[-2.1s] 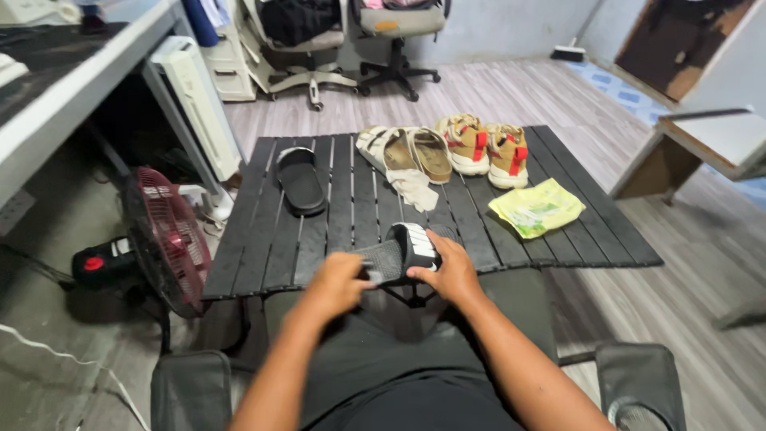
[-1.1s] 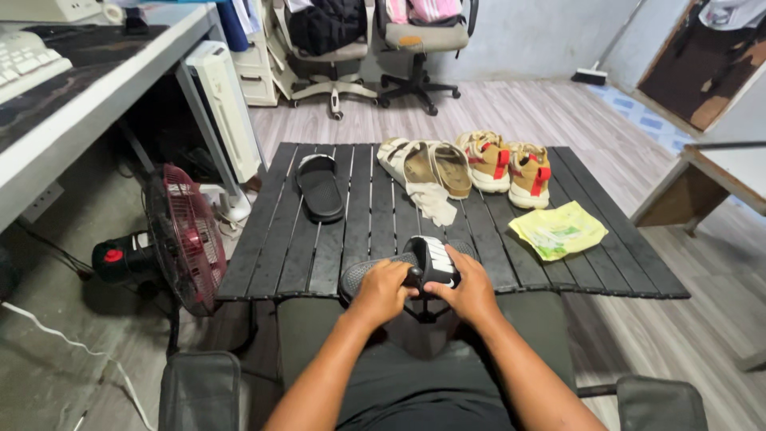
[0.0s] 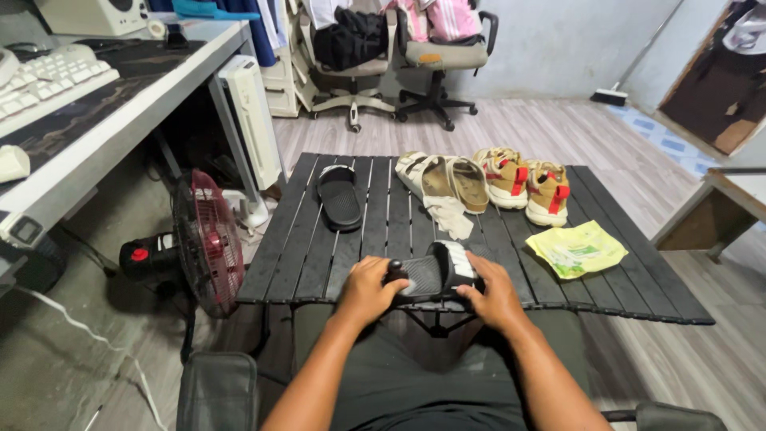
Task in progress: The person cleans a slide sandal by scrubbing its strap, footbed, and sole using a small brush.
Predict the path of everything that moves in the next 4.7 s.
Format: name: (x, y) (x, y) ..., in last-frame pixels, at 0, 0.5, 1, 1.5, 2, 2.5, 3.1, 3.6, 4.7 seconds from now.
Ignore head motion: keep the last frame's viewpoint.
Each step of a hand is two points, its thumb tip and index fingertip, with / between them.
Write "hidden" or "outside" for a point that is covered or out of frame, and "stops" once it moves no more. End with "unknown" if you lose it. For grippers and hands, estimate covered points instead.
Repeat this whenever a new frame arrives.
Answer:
black slide sandal with white logo: (429, 273) (445, 267) (440, 275) (442, 276) (442, 275) (444, 276) (441, 266) (439, 260) (439, 269)
small black-handled brush: (394, 269) (422, 283) (446, 278) (423, 298) (427, 274) (463, 280) (457, 280) (444, 282) (442, 290)
left hand: (405, 284)/(396, 271) (426, 309)/(423, 285) (438, 339)/(411, 271) (439, 342)/(411, 268) (440, 340)/(404, 264) (441, 336)/(421, 274) (418, 302)/(421, 282) (411, 292)/(417, 276) (428, 319)/(425, 280)
right hand: (456, 290)/(466, 253) (421, 295)/(424, 274) (433, 291)/(443, 281) (428, 302)/(432, 287) (422, 279)/(429, 270) (450, 291)/(459, 282) (456, 277)/(465, 271) (449, 286)/(458, 279) (437, 296)/(443, 286)

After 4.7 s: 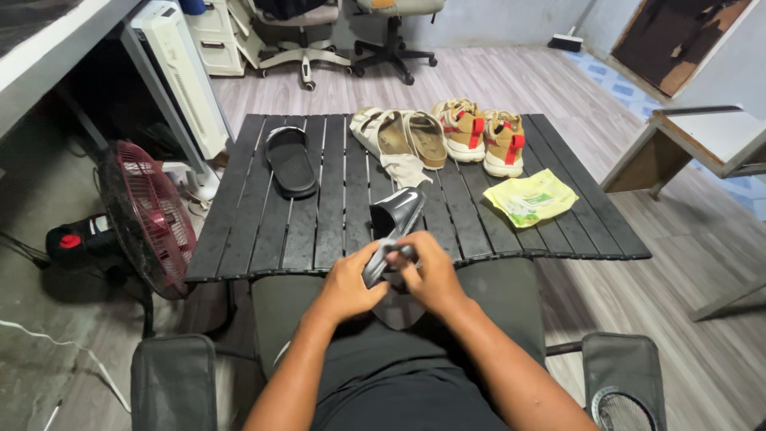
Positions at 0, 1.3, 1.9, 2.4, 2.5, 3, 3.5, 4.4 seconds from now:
black slide sandal with white logo: (395, 230) (401, 238) (402, 229) (403, 231) (403, 227) (406, 229) stops
small black-handled brush: (399, 251) (419, 227) (399, 252) (441, 211) (414, 232) (426, 220) (421, 227) (432, 215)
left hand: (386, 281)/(381, 243) (386, 277)/(385, 246) (381, 272)/(380, 241) (379, 274)/(379, 243) (377, 273)/(383, 235) (398, 257)/(391, 235) stops
right hand: (393, 257)/(400, 248) (403, 235)/(409, 226) (404, 246)/(411, 234) (426, 213)/(434, 208) (414, 227)/(422, 220) (418, 222)/(424, 214) (422, 225)/(428, 218) (430, 211)/(440, 208)

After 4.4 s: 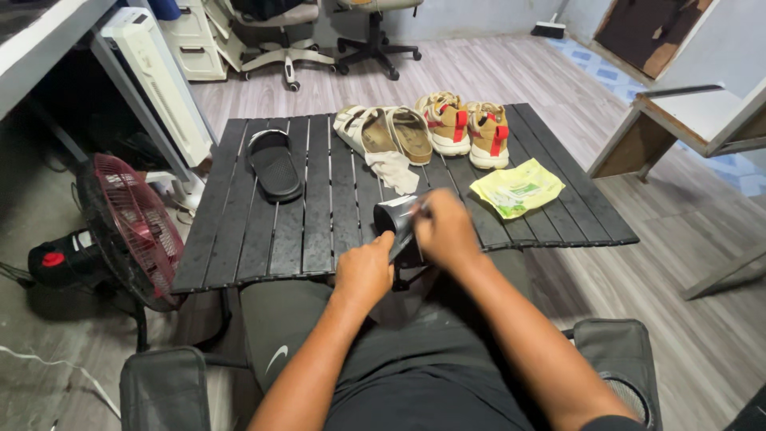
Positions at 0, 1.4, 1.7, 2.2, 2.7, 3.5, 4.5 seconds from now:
black slide sandal with white logo: (399, 227) (390, 234) (385, 232) (383, 223) (372, 230) (378, 223) (377, 223)
small black-handled brush: (419, 212) (389, 260) (391, 259) (396, 255) (385, 279) (395, 249) (375, 252)
left hand: (390, 260)/(385, 243) (370, 240)/(372, 235) (367, 241)/(361, 234) (366, 238)/(358, 232) (366, 236)/(351, 231) (372, 250)/(370, 233) (373, 259)/(372, 249)
right hand: (417, 208)/(427, 205) (393, 263)/(396, 250) (398, 266)/(396, 256) (391, 264)/(395, 252) (392, 279)/(391, 270) (389, 262)/(393, 252) (382, 294)/(399, 220)

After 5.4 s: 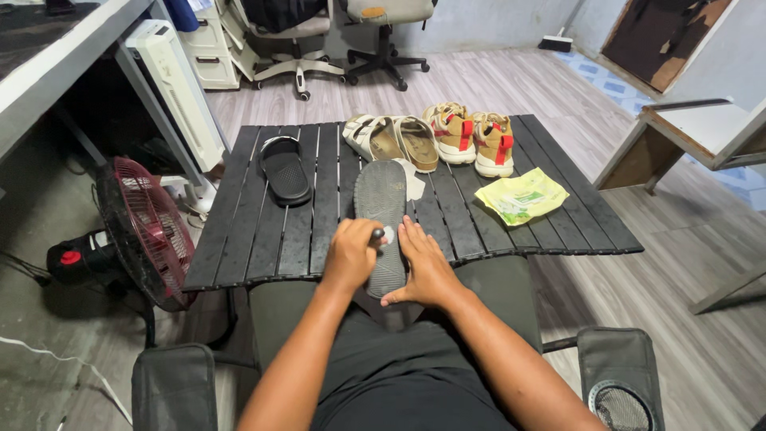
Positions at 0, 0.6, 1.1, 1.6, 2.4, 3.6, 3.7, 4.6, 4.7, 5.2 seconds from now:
small black-handled brush: (381, 235) (377, 229) (382, 220) (386, 226) (389, 267) (386, 218) (388, 223) (381, 232) (378, 226) (375, 227)
left hand: (374, 242)/(381, 231) (370, 239)/(376, 229) (381, 226)/(381, 218) (378, 231)/(384, 222) (382, 277)/(388, 270) (377, 225)/(387, 213) (381, 235)/(390, 222) (366, 240)/(378, 226) (379, 230)/(377, 220) (378, 231)/(373, 221)

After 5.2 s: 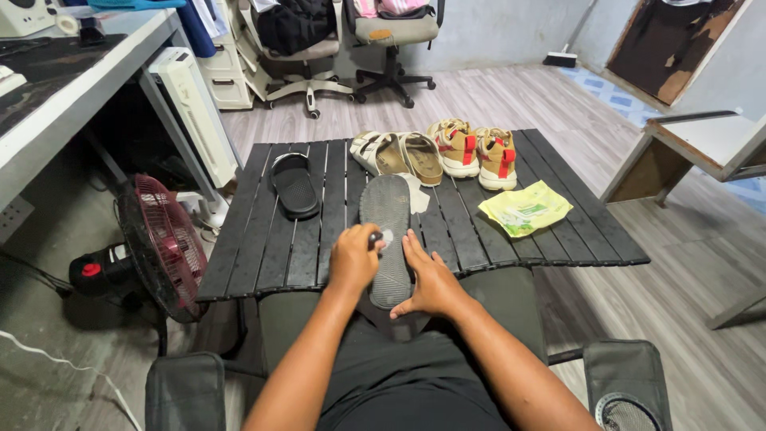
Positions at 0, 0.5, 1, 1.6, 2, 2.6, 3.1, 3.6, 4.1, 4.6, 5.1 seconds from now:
small black-handled brush: (379, 238) (376, 233) (372, 233) (374, 237) (379, 235) (396, 243) (400, 251) (405, 268) (405, 283) (394, 266) (388, 250)
left hand: (382, 242)/(377, 233) (369, 242)/(374, 231) (371, 242)/(368, 234) (377, 252)/(371, 244) (372, 246)/(375, 238) (394, 250)/(394, 241) (393, 256)/(396, 250) (398, 271)/(401, 266) (390, 292)/(396, 273) (386, 308)/(377, 245) (395, 304)/(362, 245)
right hand: (396, 321)/(409, 235) (396, 319)/(409, 233) (395, 318)/(409, 235) (395, 317)/(408, 233) (394, 320)/(407, 236) (395, 317)/(403, 247) (396, 316)/(407, 236) (397, 304)/(406, 232) (403, 293)/(396, 275) (395, 270)/(396, 262) (381, 263)/(391, 256)

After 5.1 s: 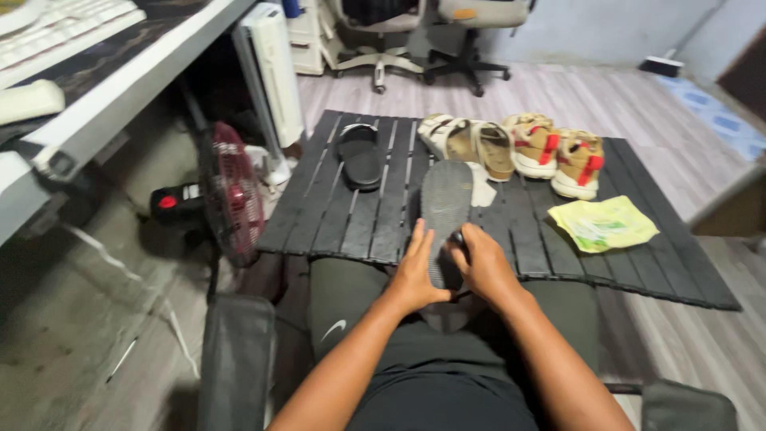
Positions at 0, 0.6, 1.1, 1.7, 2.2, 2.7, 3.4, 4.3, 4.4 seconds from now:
small black-handled brush: (456, 241) (452, 233) (439, 246) (438, 268) (467, 257) (462, 264) (474, 240) (464, 240) (465, 237)
left hand: (451, 296)/(428, 230) (445, 287)/(420, 225) (436, 283)/(420, 229) (434, 295)/(413, 233) (449, 299)/(419, 239) (450, 295)/(422, 234) (454, 299)/(424, 239) (447, 281)/(428, 240) (450, 282)/(428, 241)
right hand: (446, 252)/(458, 247) (445, 242)/(448, 237) (437, 254)/(439, 245) (436, 277)/(441, 269) (466, 259)/(466, 252) (463, 270)/(462, 264) (471, 240)/(481, 239) (462, 245)/(460, 239) (463, 237)/(465, 232)

